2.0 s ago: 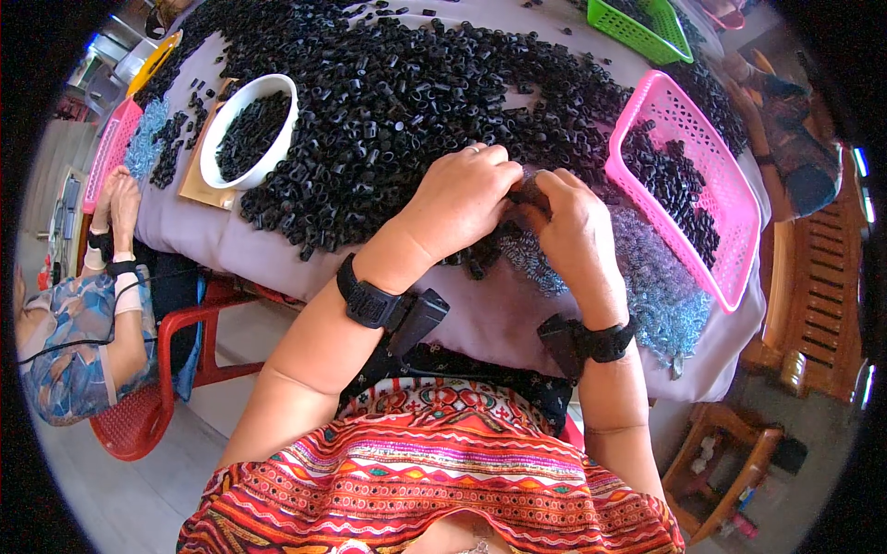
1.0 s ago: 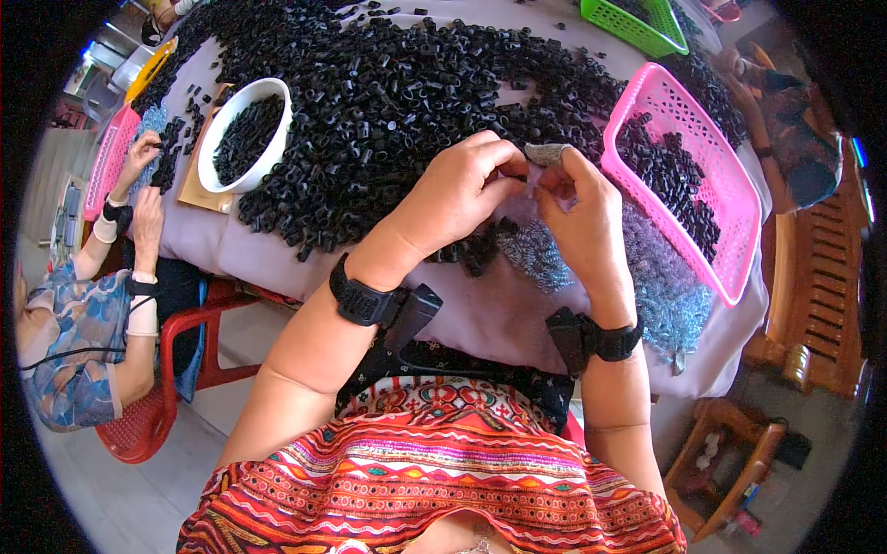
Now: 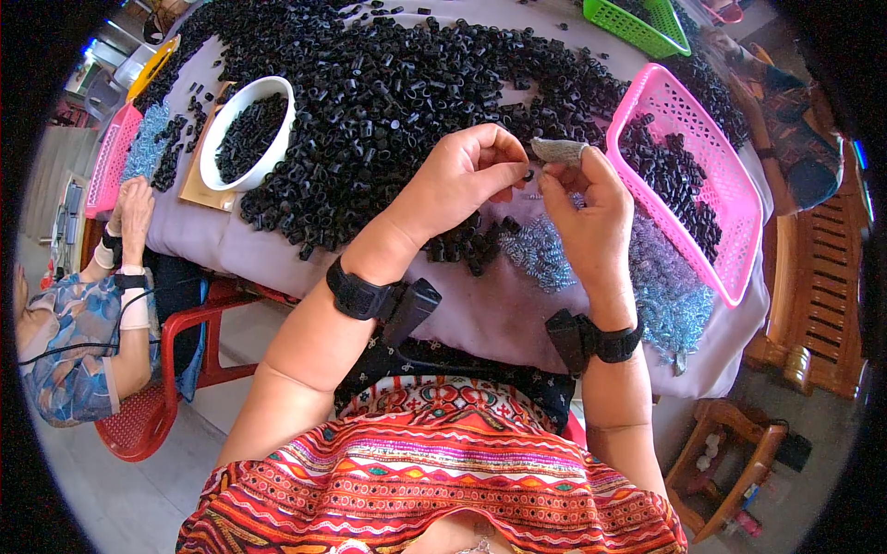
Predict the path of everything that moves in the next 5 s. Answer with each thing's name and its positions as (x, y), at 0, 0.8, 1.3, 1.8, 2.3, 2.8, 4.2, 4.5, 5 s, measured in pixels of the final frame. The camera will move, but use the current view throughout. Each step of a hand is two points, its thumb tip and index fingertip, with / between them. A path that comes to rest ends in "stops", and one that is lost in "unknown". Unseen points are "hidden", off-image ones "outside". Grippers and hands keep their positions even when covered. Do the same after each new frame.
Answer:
small black plastic clip part: (528, 175) (538, 179) (536, 180) (537, 183) (535, 177) (536, 180) (484, 97) (487, 99) (457, 80)
left hand: (525, 168)/(526, 165) (535, 180)/(541, 177) (530, 186)/(537, 177) (535, 189)/(541, 181) (532, 182)/(536, 180) (529, 187)/(537, 177) (481, 102)/(484, 96) (486, 104)/(488, 99) (457, 88)/(459, 83)
right hand: (542, 181)/(553, 170) (550, 174)/(560, 166) (545, 178)/(559, 176) (548, 174)/(559, 171) (548, 179)/(550, 172) (546, 175)/(544, 163) (522, 170)/(524, 150) (509, 177)/(517, 167) (437, 250)/(431, 239)

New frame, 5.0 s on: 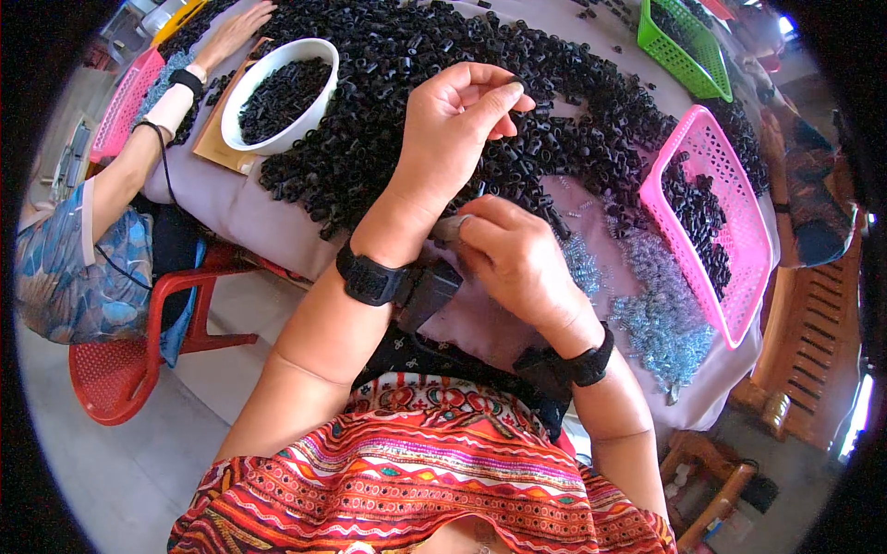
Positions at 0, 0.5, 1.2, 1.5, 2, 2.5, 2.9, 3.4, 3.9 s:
small black plastic clip part: (518, 82) (518, 87) (530, 103) (577, 176) (576, 175) (567, 159) (574, 164) (574, 168) hidden
left hand: (518, 90)/(519, 85) (517, 93)/(519, 87) (528, 105)/(528, 100) (569, 177)/(573, 171) (572, 178)/(574, 175) (558, 162)/(563, 163) (564, 167)/(568, 163) (566, 177)/(569, 177) (574, 180)/(566, 197)
right hand: (464, 250)/(461, 238) (498, 223)/(482, 204) (531, 188)/(531, 166) (591, 163)/(595, 147) (588, 163)/(592, 148) (568, 170)/(577, 144) (546, 185)/(567, 148) (544, 191)/(568, 161) (551, 193)/(571, 167)

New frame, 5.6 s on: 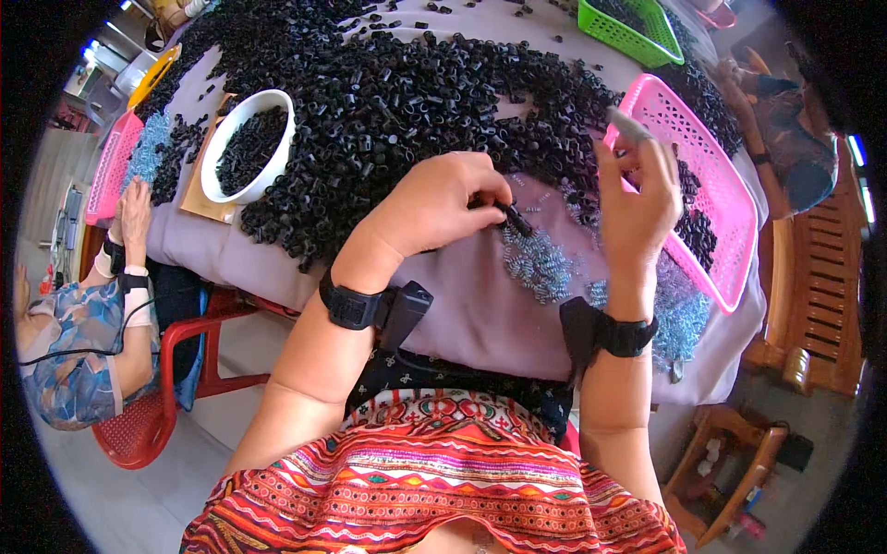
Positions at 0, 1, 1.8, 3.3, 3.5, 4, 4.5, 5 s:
small black plastic clip part: (502, 209) (510, 202) (508, 184) (506, 165) (501, 156) (502, 153) (502, 157) (516, 187)
left hand: (497, 211)/(501, 198) (500, 207)/(507, 194) (503, 194)/(509, 178) (502, 178)/(503, 165) (500, 167)/(500, 155) (498, 162)/(497, 151) (497, 164)/(497, 155) (508, 195)/(513, 179)
right hand: (596, 146)/(617, 119) (543, 203)/(540, 181) (536, 190)/(545, 179) (541, 167)/(548, 159) (528, 183)/(531, 171) (506, 208)/(514, 200) (504, 211)/(514, 198) (521, 180)/(536, 182)

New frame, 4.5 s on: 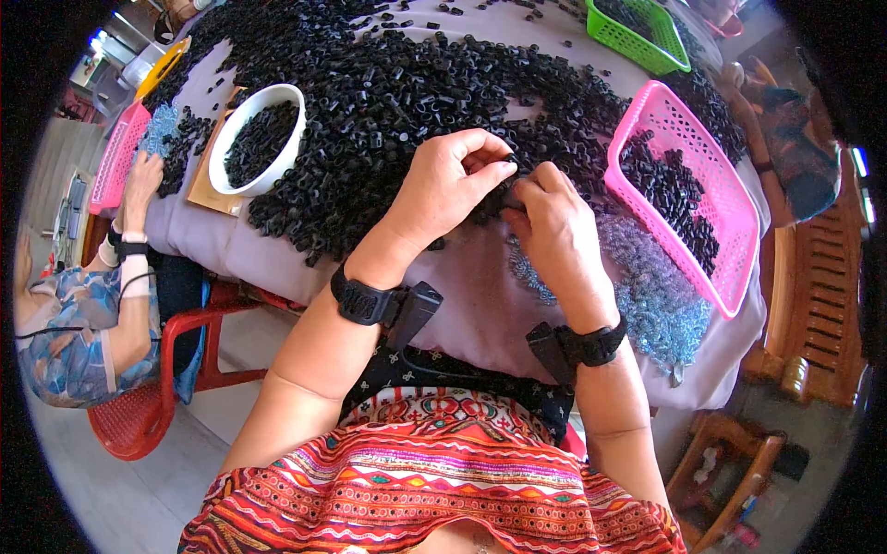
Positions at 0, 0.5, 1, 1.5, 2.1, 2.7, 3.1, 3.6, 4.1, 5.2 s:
small black plastic clip part: (513, 159) (525, 189) (524, 179) (524, 174) (528, 177) hidden hidden hidden hidden hidden
left hand: (507, 166)/(508, 157) (517, 196)/(523, 181) (518, 190)/(520, 177) (518, 182)/(521, 176) (521, 183)/(527, 177) (533, 183)/(536, 182) (531, 182)/(530, 185) (533, 180)/(543, 182) (534, 184)/(536, 188) (511, 212)/(515, 192)
right hand: (513, 213)/(523, 200) (531, 182)/(545, 185) (532, 184)/(539, 184) (535, 179)/(537, 172) (509, 200)/(526, 171) (516, 198)/(531, 171) (518, 201)/(531, 173) (513, 199)/(522, 154) (519, 198)/(534, 168) (597, 159)/(609, 159)

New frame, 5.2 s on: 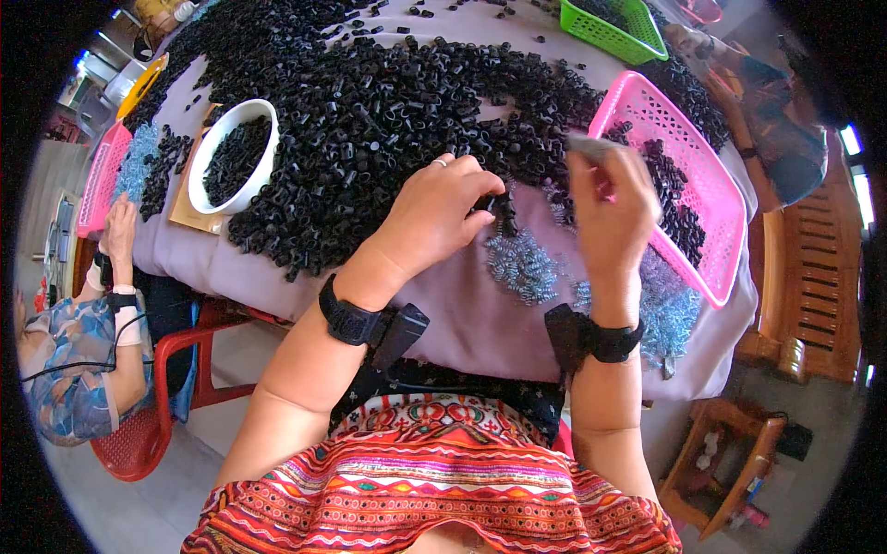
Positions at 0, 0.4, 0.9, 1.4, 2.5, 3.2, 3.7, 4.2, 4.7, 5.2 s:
small black plastic clip part: hidden (483, 200) (480, 189) (480, 177) (485, 184) (488, 191) stops
left hand: (487, 214)/(490, 193) (484, 208)/(485, 189) (476, 194)/(483, 177) (476, 184)/(488, 162) (481, 190)/(484, 174) (488, 198)/(494, 183) (487, 200)/(495, 183) (490, 201)/(496, 184) (489, 201)/(496, 186) (495, 199)/(500, 174)
right hand: (571, 155)/(583, 154) (521, 202)/(532, 191) (512, 203)/(515, 188) (521, 204)/(522, 192) (535, 195)/(536, 182) (508, 198)/(524, 183) (510, 203)/(525, 178) (510, 196)/(527, 172) (509, 188)/(528, 176) (504, 187)/(512, 178)

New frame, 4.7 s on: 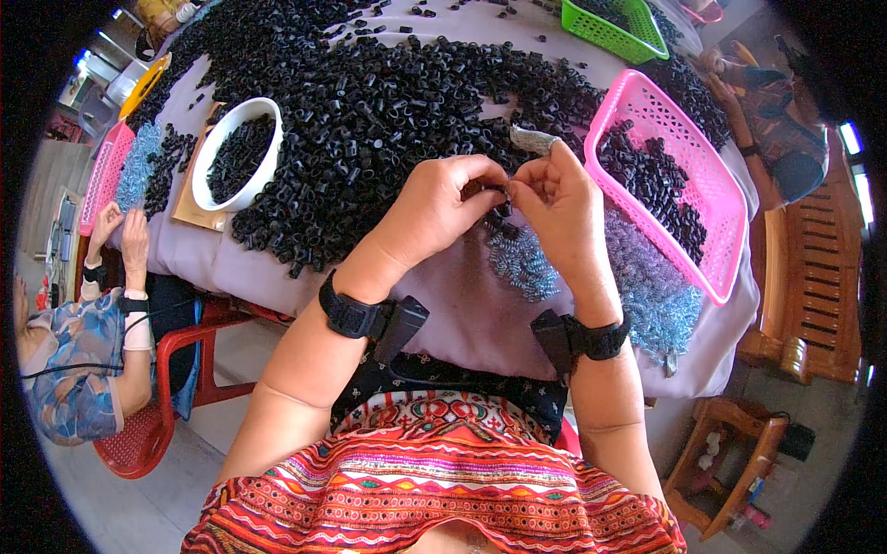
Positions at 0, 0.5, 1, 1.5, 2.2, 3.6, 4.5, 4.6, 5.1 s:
small black plastic clip part: (498, 190) (499, 187) (499, 183) (500, 175) (496, 161) (498, 165) (511, 175) stops
left hand: (494, 199)/(500, 184) (500, 197)/(504, 172) (496, 191)/(500, 171) (496, 182)/(497, 170) (486, 166)/(493, 155) (489, 169)/(500, 160) (504, 182)/(510, 171) stops
right hand: (513, 186)/(533, 174) (508, 185)/(517, 176) (506, 180)/(511, 166) (511, 189)/(520, 166) (515, 177)/(522, 165) (506, 174)/(522, 173) (523, 173)/(525, 171) (523, 172)/(523, 170) (513, 179)/(511, 173)

